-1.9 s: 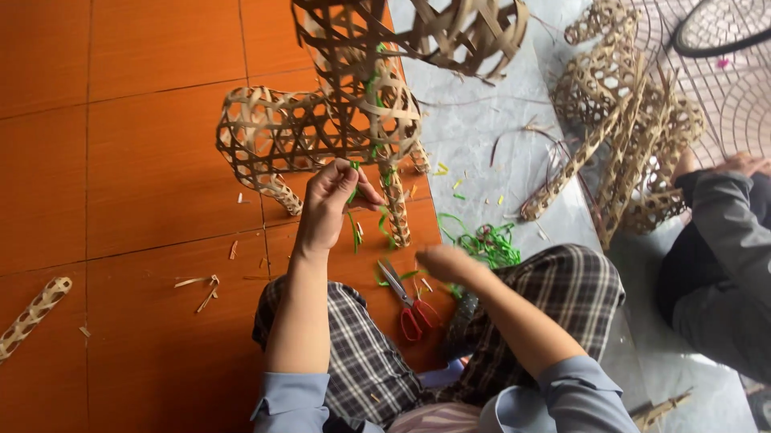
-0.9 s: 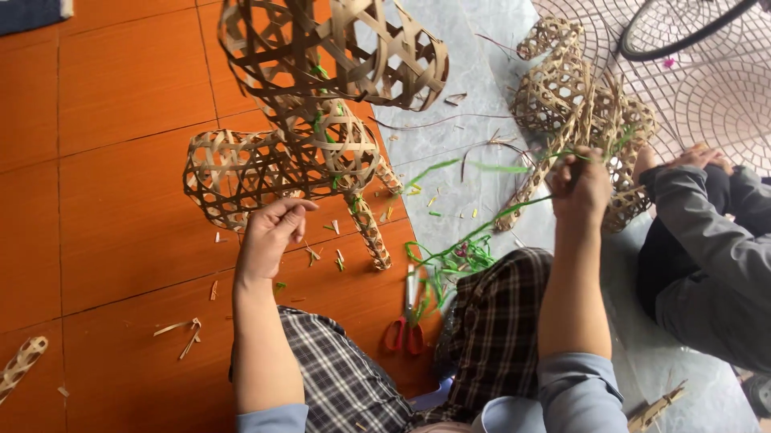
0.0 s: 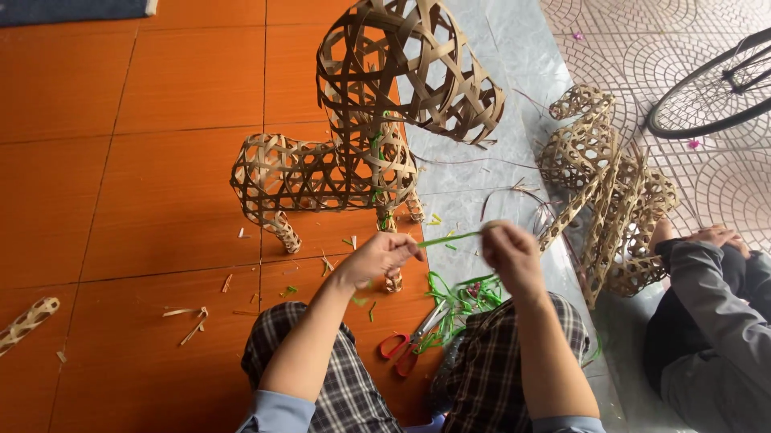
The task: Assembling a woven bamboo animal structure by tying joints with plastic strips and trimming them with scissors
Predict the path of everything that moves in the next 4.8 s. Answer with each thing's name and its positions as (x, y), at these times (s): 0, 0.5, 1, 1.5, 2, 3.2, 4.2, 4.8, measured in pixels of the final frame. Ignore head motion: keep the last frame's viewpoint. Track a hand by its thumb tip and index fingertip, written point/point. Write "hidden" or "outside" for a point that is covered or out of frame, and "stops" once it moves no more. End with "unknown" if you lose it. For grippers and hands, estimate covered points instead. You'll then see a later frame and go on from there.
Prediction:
woven bamboo animal figure: (365, 135) (365, 135) (365, 135) (365, 135) (365, 135) (388, 142) (398, 136) (398, 116)
long green plastic strip: (448, 238) (357, 224) (422, 295) (418, 300) (403, 220) (403, 258) (401, 181) (377, 254)
left hand: (413, 248)/(421, 255) (296, 196)/(317, 208) (409, 254)/(409, 267) (412, 271)/(408, 277) (391, 217)/(398, 219) (372, 170)/(375, 174) (401, 189)/(396, 187) (376, 192)/(373, 184)
right hand: (496, 230)/(486, 233) (596, 347)/(593, 353) (402, 259)/(404, 245) (394, 274)/(390, 245) (405, 224)/(408, 218) (394, 187)/(385, 164) (381, 225)/(385, 220) (401, 183)/(394, 181)

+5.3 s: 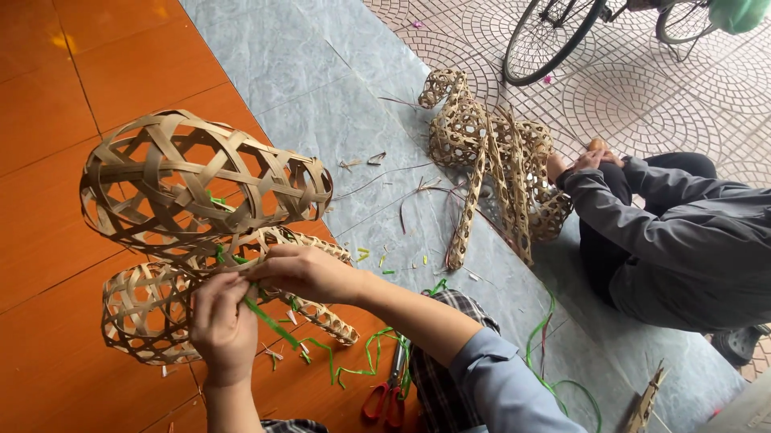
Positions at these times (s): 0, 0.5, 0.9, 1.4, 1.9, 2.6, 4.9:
long green plastic strip: (295, 343) (284, 362) (265, 356) (282, 336) (295, 329) (259, 283) (287, 378)
left hand: (240, 282)/(244, 283) (261, 290)/(266, 289) (251, 285)/(268, 288) (255, 282)/(262, 283) (262, 284)/(262, 279) (247, 280)/(250, 274) (260, 282)/(262, 287)
right hand: (263, 285)/(250, 276) (279, 261)/(282, 260) (269, 279)/(263, 280) (267, 289)/(269, 285) (280, 284)/(244, 273) (268, 281)/(263, 274) unknown

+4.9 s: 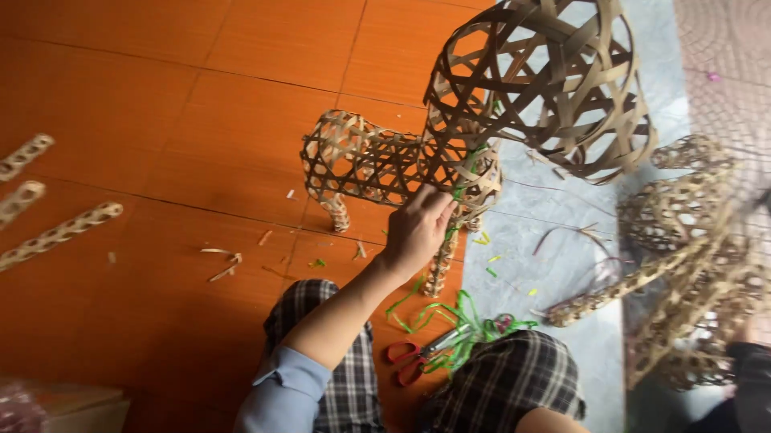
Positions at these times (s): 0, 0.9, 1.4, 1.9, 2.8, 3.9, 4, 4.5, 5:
woven bamboo animal figure: (464, 142) (470, 139) (476, 139) (481, 136) (478, 137) (443, 149) (446, 153) (449, 144) (454, 150)
red-handled scissors: (424, 354) (424, 354) (424, 354) (449, 344) (443, 346) (471, 349) (470, 350) (470, 273) (457, 247)
long green plastic strip: (416, 289) (430, 281) (427, 277) (427, 279) (425, 278) (403, 277) (404, 277) (402, 271) (410, 290)
left hand: (455, 204)/(453, 208) (456, 201)/(455, 206) (460, 202)/(460, 200) (463, 201)/(465, 195) (462, 201)/(461, 198) (430, 205)/(420, 215) (428, 205)/(422, 207) (425, 206)/(425, 219) (429, 217)/(430, 226)

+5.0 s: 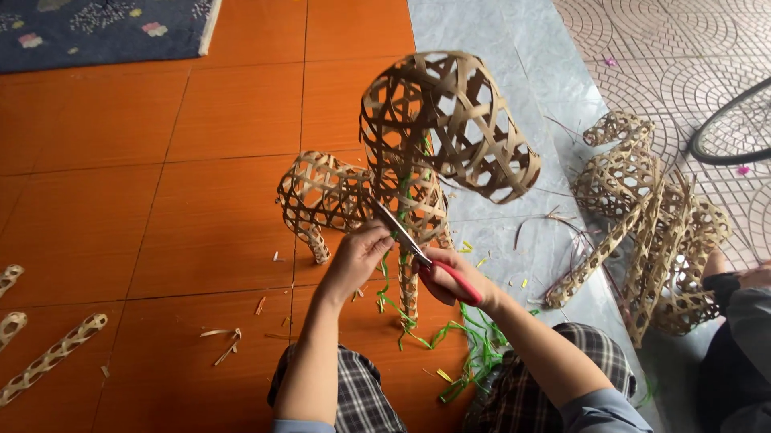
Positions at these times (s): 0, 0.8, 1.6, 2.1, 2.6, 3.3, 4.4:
woven bamboo animal figure: (398, 178) (400, 172) (426, 199) (427, 199) (420, 197) (421, 189) (387, 197)
red-handled scissors: (425, 260) (528, 325) stops
long green plastic strip: (398, 313) (414, 340) stops
left hand: (393, 240)/(396, 248) (419, 269)/(407, 269) (404, 270)/(387, 245) (401, 270)/(383, 243) (395, 271)/(382, 250) (412, 255)/(410, 256) (372, 231)/(378, 239)
right hand: (432, 273)/(424, 280) (471, 287)/(469, 266) (436, 269)/(428, 276) (444, 270)/(440, 272) (445, 278)/(446, 274) (406, 293)/(416, 280) (465, 290)/(487, 267)

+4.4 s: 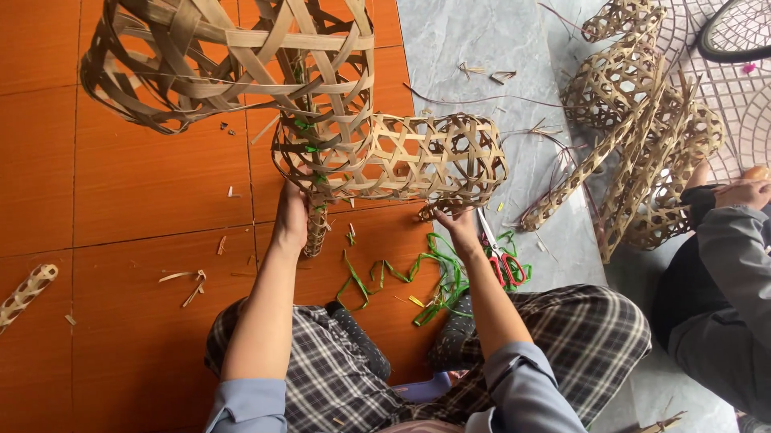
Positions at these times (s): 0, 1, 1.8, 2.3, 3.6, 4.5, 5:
woven bamboo animal figure: (331, 114) (338, 102) (346, 106) (349, 110) (342, 101) stops
left hand: (311, 160)/(323, 168) (312, 164)/(325, 163) (342, 199)/(334, 201) (342, 194)/(333, 200) (331, 215)/(317, 197) (429, 323)/(455, 297) unknown
right hand: (431, 216)/(457, 189) (436, 199)/(441, 194) (435, 195)/(443, 194) (434, 193)/(441, 189) (412, 256)/(414, 243) (400, 246)/(394, 226) (414, 267)/(405, 241)

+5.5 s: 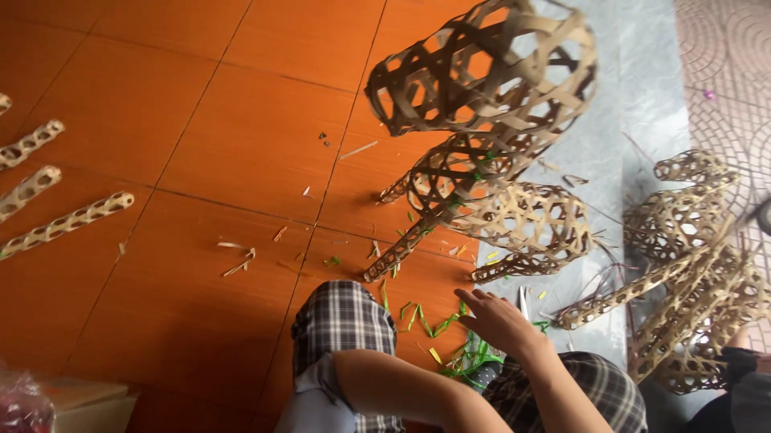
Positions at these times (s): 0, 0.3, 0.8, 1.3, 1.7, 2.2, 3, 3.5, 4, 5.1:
woven bamboo animal figure: (488, 154) (488, 154) (491, 142) (488, 146) (488, 147) (506, 148) (507, 160) (499, 163) (490, 165) (489, 156)
long green plastic strip: (416, 310) (416, 310) (416, 310) (416, 310) (416, 310) (416, 310) (416, 310) (416, 310) (417, 293) (526, 174)
right hand: (460, 318)/(457, 291) (469, 294)/(471, 281) (468, 250)/(471, 213) (461, 261)/(457, 231) (457, 273)/(454, 247) (445, 287)/(444, 264) (445, 286)/(443, 264) (411, 374)/(409, 355) (379, 303)/(377, 299) (530, 189)/(528, 191)

